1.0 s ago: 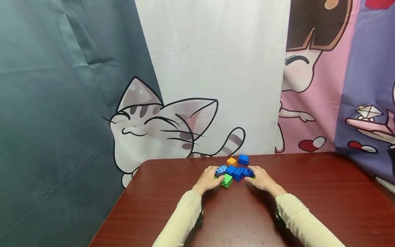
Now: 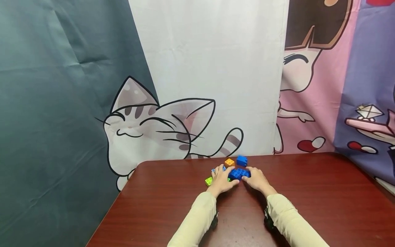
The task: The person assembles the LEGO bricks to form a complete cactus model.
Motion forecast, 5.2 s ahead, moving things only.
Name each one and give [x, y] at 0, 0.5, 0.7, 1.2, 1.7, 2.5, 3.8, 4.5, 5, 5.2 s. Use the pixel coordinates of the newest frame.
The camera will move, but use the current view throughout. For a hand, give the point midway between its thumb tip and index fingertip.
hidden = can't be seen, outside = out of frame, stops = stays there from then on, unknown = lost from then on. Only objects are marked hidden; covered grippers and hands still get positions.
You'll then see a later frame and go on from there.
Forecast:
small blue square brick: [235, 174] [236, 175] [236, 175] [233, 173] [230, 173] [231, 188] [232, 194] stops
long dark blue brick: [244, 174] [245, 174] [246, 172] [249, 169] [251, 165] [244, 170] [240, 187] [238, 188] [235, 189] [235, 190]
left hand: [237, 175] [237, 176] [237, 175] [235, 173] [232, 173] [233, 189] [235, 197] stops
right hand: [245, 174] [246, 176] [247, 174] [251, 171] [250, 166] [244, 169] [241, 182] [238, 184] [235, 185] [234, 186]

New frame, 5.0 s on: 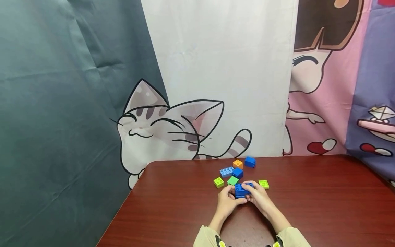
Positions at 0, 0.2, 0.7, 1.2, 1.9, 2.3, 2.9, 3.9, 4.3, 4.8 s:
left hand: [243, 196] [243, 196] [242, 196] [242, 195] [242, 195] [241, 195] [242, 196] [242, 195] [238, 195] [232, 191]

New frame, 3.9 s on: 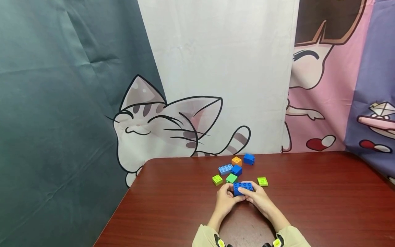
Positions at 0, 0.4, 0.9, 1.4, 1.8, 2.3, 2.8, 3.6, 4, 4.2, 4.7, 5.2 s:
left hand: [241, 193] [237, 193] [231, 189] [226, 184] [228, 183] [228, 181] [217, 178] [218, 178] [217, 178] [217, 178] [213, 179] [223, 179]

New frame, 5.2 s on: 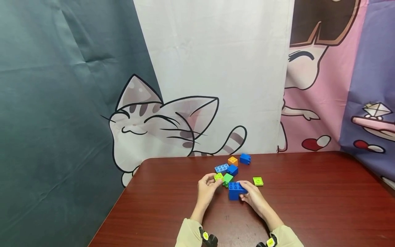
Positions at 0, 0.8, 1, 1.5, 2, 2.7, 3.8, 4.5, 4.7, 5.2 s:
lime green square brick: [218, 178] [230, 181] [230, 181] [232, 182] stops
left hand: [219, 179] [230, 180] [231, 180] [233, 181] [233, 182] [234, 183] [233, 184] [235, 183] [234, 184] [222, 177]

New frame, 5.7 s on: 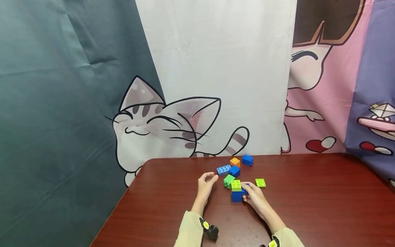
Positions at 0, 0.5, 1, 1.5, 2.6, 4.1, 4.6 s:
long light blue brick: [224, 169] [224, 169] [224, 169] [224, 169] [218, 170] [216, 170] [219, 168]

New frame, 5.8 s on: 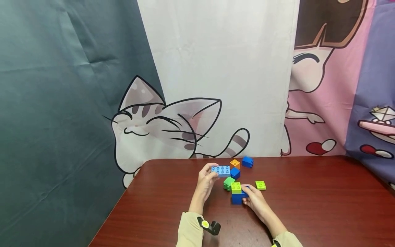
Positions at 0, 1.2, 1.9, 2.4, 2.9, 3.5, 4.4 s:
long light blue brick: [221, 172] [228, 179] [230, 183] stops
left hand: [218, 171] [225, 179] [235, 182] [237, 183] stops

